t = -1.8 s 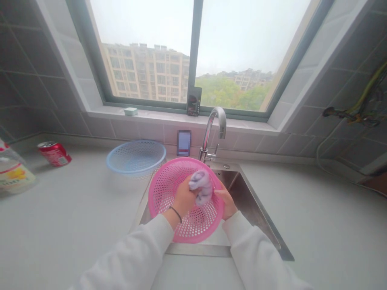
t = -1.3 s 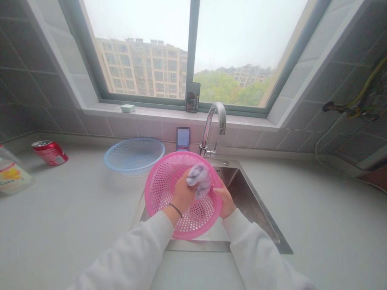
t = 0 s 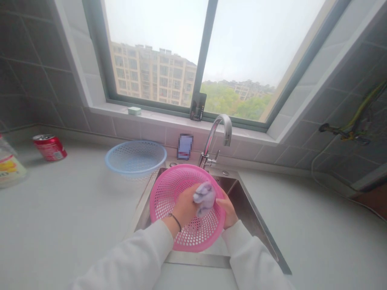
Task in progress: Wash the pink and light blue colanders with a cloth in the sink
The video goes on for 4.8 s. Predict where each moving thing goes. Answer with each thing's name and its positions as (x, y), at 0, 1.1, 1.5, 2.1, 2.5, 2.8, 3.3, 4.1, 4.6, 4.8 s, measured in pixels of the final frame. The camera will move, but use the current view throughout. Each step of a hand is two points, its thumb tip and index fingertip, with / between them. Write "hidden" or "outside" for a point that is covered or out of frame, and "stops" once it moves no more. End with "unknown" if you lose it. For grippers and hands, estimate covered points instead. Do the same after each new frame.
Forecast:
pink plastic colander: (187, 208) (191, 202) (188, 205) (192, 201) (187, 207) (188, 207) (190, 204) (186, 206) (187, 206) (189, 206)
white and purple striped cloth: (204, 197) (212, 205) (204, 194) (211, 205) (200, 191) (206, 199) (211, 203) (200, 192) (201, 191) (210, 206)
left hand: (201, 198)/(208, 189) (204, 207)/(214, 197) (197, 197)/(206, 185) (205, 206)/(213, 199) (198, 194)/(204, 184) (201, 199)/(209, 190) (206, 205)/(214, 198) (197, 193)/(201, 182) (198, 194)/(203, 183) (205, 206)/(213, 201)
right hand: (214, 200)/(208, 183) (224, 189)/(221, 188) (220, 192)/(210, 179) (220, 193)/(215, 180) (214, 197)/(209, 182) (216, 197)/(210, 183) (221, 194)/(210, 183) (212, 198)/(206, 181) (213, 197)/(206, 181) (218, 194)/(209, 183)

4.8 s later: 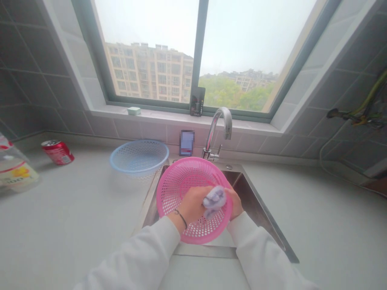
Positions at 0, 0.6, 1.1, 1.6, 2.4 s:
pink plastic colander: (194, 201) (196, 200) (193, 200) (193, 202) (210, 182)
white and purple striped cloth: (215, 200) (215, 201) (213, 197) (205, 188) (211, 206)
left hand: (210, 200)/(218, 195) (212, 202)/(220, 196) (208, 197)/(215, 189) (203, 190)/(208, 179) (204, 204)/(213, 196)
right hand: (222, 188)/(213, 178) (222, 187)/(216, 176) (221, 188)/(215, 177) (217, 192)/(211, 176) (238, 179)/(233, 170)

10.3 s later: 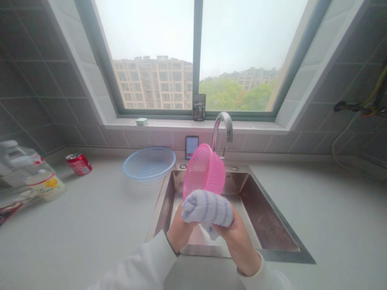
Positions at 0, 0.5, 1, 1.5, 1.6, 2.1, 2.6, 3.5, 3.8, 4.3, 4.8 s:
pink plastic colander: (204, 177) (212, 189) (209, 205) (203, 202) (199, 203) (208, 211) (208, 212) (214, 208) (208, 204) (210, 210) (209, 211)
white and purple striped cloth: (207, 210) (273, 184) (228, 185) (219, 180) (219, 186) (228, 186) (225, 190) (235, 186) (204, 209) (231, 189) (230, 189)
left hand: (208, 216)/(206, 204) (202, 200)/(200, 190) (210, 206)/(207, 205) (202, 194)/(203, 192) (199, 192)/(200, 191) (205, 210)/(208, 203) (206, 211)/(209, 202) (207, 212)/(209, 205) (205, 209)/(207, 201) (206, 211)/(208, 204) (205, 211)/(205, 206)
right hand: (211, 221)/(214, 200) (273, 187)/(278, 175) (226, 186)/(230, 177) (216, 183)/(215, 173) (216, 189)/(212, 178) (227, 183)/(224, 179) (225, 187)/(221, 183) (234, 181)/(231, 178) (207, 205)/(203, 197) (228, 187)/(226, 182) (227, 184)/(225, 180)

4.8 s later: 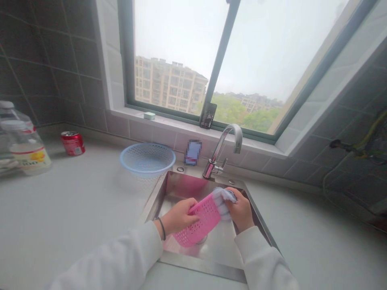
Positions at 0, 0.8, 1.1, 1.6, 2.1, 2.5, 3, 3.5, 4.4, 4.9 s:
white and purple striped cloth: (224, 201) (224, 202) (220, 202) (227, 201) (222, 206) (222, 204) (212, 215) (224, 201) (210, 214) (222, 202)
right hand: (222, 196)/(220, 192) (223, 195)/(222, 192) (219, 201)/(216, 195) (226, 194)/(225, 192) (220, 205)/(217, 198) (222, 201)/(220, 195) (212, 210)/(210, 203) (224, 198)/(222, 193) (212, 209)/(209, 201) (222, 196)/(221, 193)

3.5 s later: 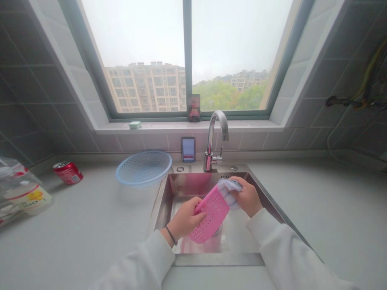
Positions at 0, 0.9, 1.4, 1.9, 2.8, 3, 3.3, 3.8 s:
white and purple striped cloth: (229, 190) (217, 206) (229, 191) (223, 203) (230, 192) (230, 193) (226, 195) (230, 189)
right hand: (228, 187)/(226, 182) (218, 201)/(214, 194) (227, 185)/(226, 182) (220, 198)/(217, 192) (228, 186)/(227, 182) (226, 189)/(225, 184) (223, 189)/(223, 185) (226, 185)/(227, 182)

